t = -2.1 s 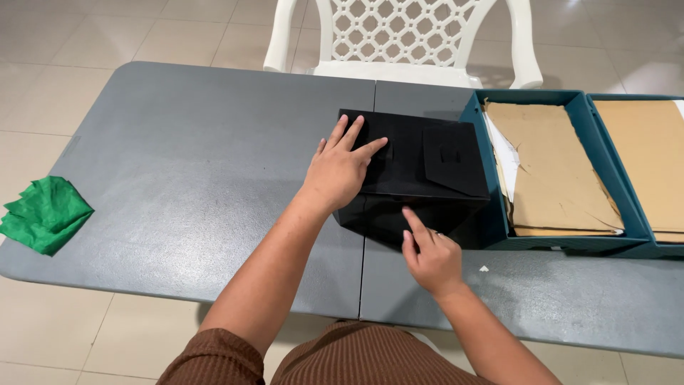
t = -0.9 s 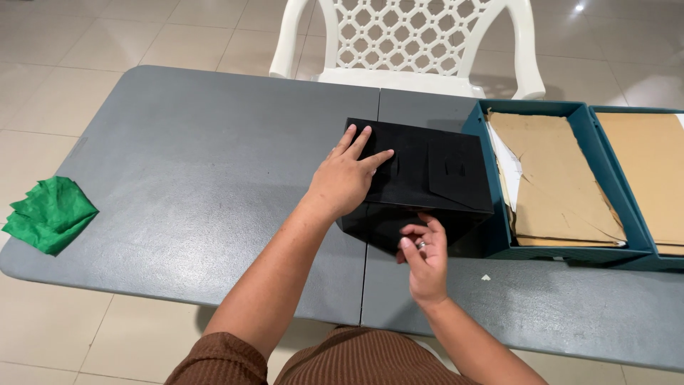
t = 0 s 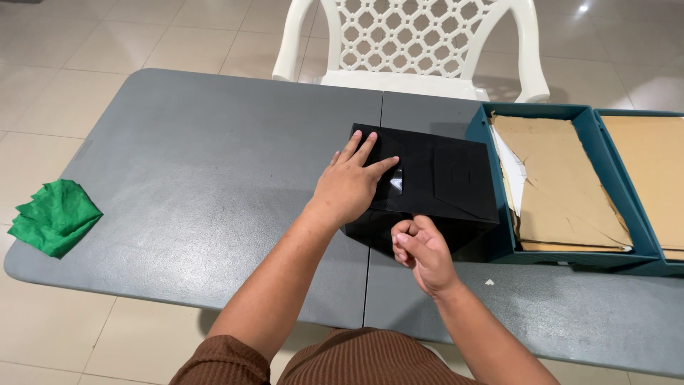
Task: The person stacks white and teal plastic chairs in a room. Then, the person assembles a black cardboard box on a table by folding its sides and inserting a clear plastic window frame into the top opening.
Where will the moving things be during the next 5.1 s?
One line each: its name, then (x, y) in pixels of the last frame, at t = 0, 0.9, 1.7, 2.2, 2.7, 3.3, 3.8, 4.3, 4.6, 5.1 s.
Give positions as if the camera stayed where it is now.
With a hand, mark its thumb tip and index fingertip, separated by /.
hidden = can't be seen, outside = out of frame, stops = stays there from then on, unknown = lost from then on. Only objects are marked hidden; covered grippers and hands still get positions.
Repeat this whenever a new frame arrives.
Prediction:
black foldable box: (420, 188) (419, 195) (405, 145) (383, 175) (396, 211) (395, 195) (366, 183) (305, 157) (307, 157) (327, 159)
left hand: (376, 178)/(394, 158) (369, 179)/(343, 142) (319, 240)/(320, 194) (335, 247)/(326, 216) (318, 244)/(317, 232) (324, 206)/(320, 174) (323, 206)/(329, 191) (354, 202)/(339, 177) (346, 192)/(327, 188) (362, 198)/(339, 191)
right hand: (401, 236)/(410, 233) (504, 193)/(519, 176) (475, 231)/(463, 217) (428, 256)/(442, 235) (472, 242)/(472, 235) (429, 235)/(436, 215) (416, 223)/(417, 186) (361, 262)/(352, 248) (354, 272)/(340, 243) (359, 270)/(349, 245)

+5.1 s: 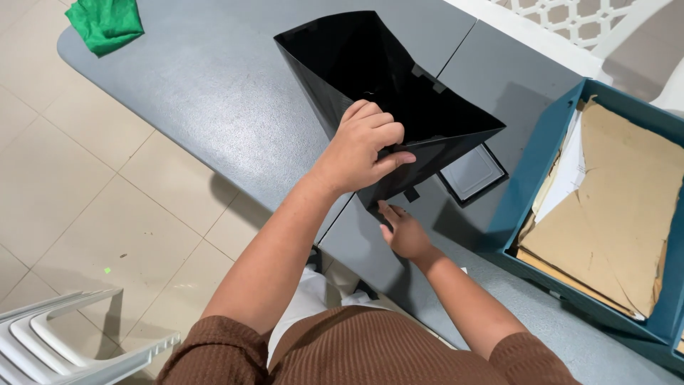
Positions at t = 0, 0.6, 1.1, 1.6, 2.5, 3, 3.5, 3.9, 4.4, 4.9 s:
black foldable box: (385, 105) (387, 112) (371, 112) (405, 142) (414, 118) (410, 121) (402, 120) (395, 118) (403, 114) (427, 121)
clear window panel with black frame: (468, 169) (468, 169) (468, 169) (468, 169) (468, 169) (468, 169) (468, 169) (468, 169) (468, 169) (507, 158)
left hand: (412, 161)/(388, 147) (377, 172)/(378, 152) (405, 179)/(390, 141) (312, 144)/(329, 140) (405, 185)/(389, 158) (404, 184)/(390, 155) (395, 189)/(381, 158) (394, 187)/(373, 161) (393, 181)/(379, 157) (404, 236)/(382, 213)
right hand: (383, 227)/(380, 200) (443, 216)/(437, 203) (389, 235)/(414, 182) (442, 221)/(438, 213) (385, 246)/(378, 213) (381, 245)/(377, 214) (381, 250)/(377, 225) (379, 243)/(375, 214) (459, 176)/(480, 136) (471, 186)/(475, 176)

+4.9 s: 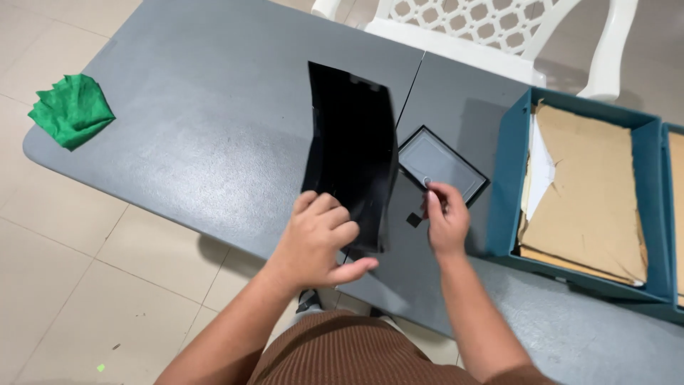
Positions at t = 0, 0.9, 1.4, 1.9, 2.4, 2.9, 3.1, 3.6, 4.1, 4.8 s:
black foldable box: (351, 155) (296, 156) (276, 199) (291, 221) (225, 255) (225, 255) (225, 255) (319, 194) (328, 187) (316, 196)
clear window panel with black frame: (441, 171) (517, 124) (504, 59) (449, 47) (312, 118) (338, 108) (396, 88) (335, 129) (273, 153) (326, 139)
left hand: (366, 257)/(342, 238) (262, 172)/(281, 132) (282, 195)/(301, 151) (293, 220)/(313, 181) (311, 215)/(333, 140) (317, 169)/(329, 139) (298, 170)/(313, 123) (297, 152)/(301, 121) (297, 146)/(222, 101) (282, 143)/(274, 102)
right hand: (428, 195)/(430, 185) (562, 169)/(564, 157) (535, 69)/(434, 110) (543, 82)/(427, 92) (407, 163)/(414, 107) (430, 134)/(434, 128) (477, 122)/(481, 114) (449, 124)/(415, 143) (381, 149)/(363, 151) (389, 128)/(369, 125)

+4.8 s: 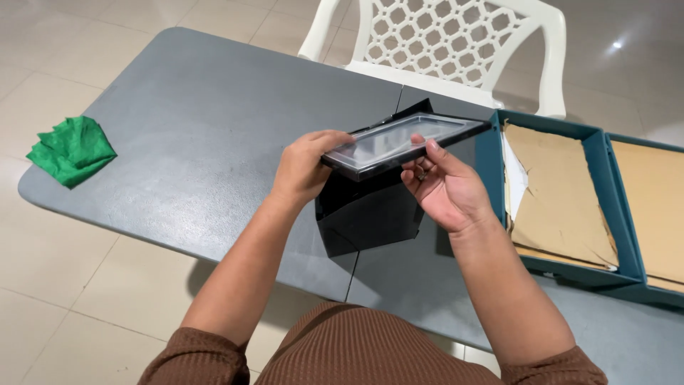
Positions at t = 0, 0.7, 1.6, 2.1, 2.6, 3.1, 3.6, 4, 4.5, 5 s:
black foldable box: (372, 198) (366, 181) (364, 195) (371, 208) (382, 210) (389, 210) (390, 210) (398, 210) (404, 206) (406, 199)
clear window panel with black frame: (406, 143) (442, 71) (524, 59) (497, 89) (540, 106) (539, 127) (495, 142) (526, 124) (549, 125) (524, 144)
left hand: (339, 152)/(341, 116) (315, 157)/(322, 133) (366, 146)/(382, 132) (409, 156)/(415, 155) (409, 151)/(412, 153) (412, 150)/(417, 153) (416, 152)/(419, 155) (420, 155)/(422, 158) (421, 148)/(423, 154) (420, 143)/(423, 148)
right hand: (434, 143)/(415, 140) (453, 113)/(454, 102) (506, 105)/(510, 91) (488, 137)/(491, 125) (516, 150)/(523, 140) (519, 168)/(526, 155) (501, 173)/(503, 163) (506, 165)/(513, 155) (518, 169)/(526, 159) (511, 172)/(518, 166)

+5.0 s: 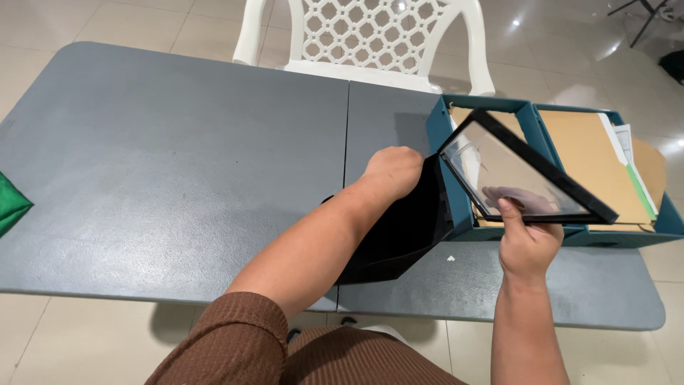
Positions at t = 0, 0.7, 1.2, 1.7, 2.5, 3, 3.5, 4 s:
black foldable box: (400, 227) (395, 225) (402, 216) (403, 217) (377, 205) (380, 210) (380, 214) (381, 216)
clear window panel with black frame: (513, 173) (450, 113) (456, 104) (404, 120) (404, 140) (400, 164) stops
left hand: (410, 172)/(412, 176) (419, 172)/(412, 171) (406, 162)/(409, 162) (419, 164)/(416, 154) (313, 149)/(321, 147) (314, 152)/(321, 144) (316, 152)/(324, 145) (318, 151)/(322, 136)
right hand: (504, 200)/(510, 194) (484, 150)/(486, 131) (486, 146)/(485, 127) (441, 157)/(430, 135) (448, 168)/(444, 153) (433, 197)/(414, 175) (425, 200)/(410, 179) (425, 202)/(408, 181)

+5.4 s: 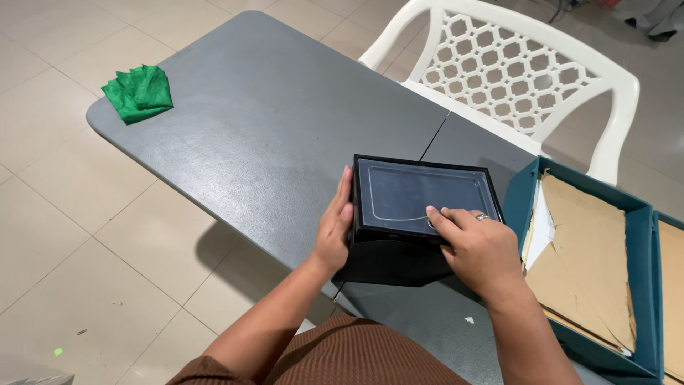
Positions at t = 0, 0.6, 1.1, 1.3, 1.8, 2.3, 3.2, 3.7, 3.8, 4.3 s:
black foldable box: (404, 244) (412, 240) (411, 239) (413, 237) (414, 235) stops
clear window panel with black frame: (425, 200) (432, 189) (430, 189) (433, 184) (433, 185) (433, 185) (436, 187) (426, 192) (430, 190) (432, 196)
left hand: (347, 205)/(347, 172) (367, 222)/(361, 186) (362, 216)/(365, 191) (366, 211)/(368, 187) (364, 209)/(365, 183) (368, 212)/(358, 181) (405, 229)/(419, 199) (393, 227)/(407, 204) (395, 228)/(409, 205) (400, 231)/(415, 210)
right hand: (444, 236)/(431, 211) (446, 232)/(431, 203) (447, 238)/(425, 206) (452, 234)/(430, 208) (450, 236)/(427, 210) (448, 237)/(428, 211) (451, 238)/(429, 213) (454, 261)/(463, 235) (458, 253)/(467, 237) (463, 254)/(481, 238)

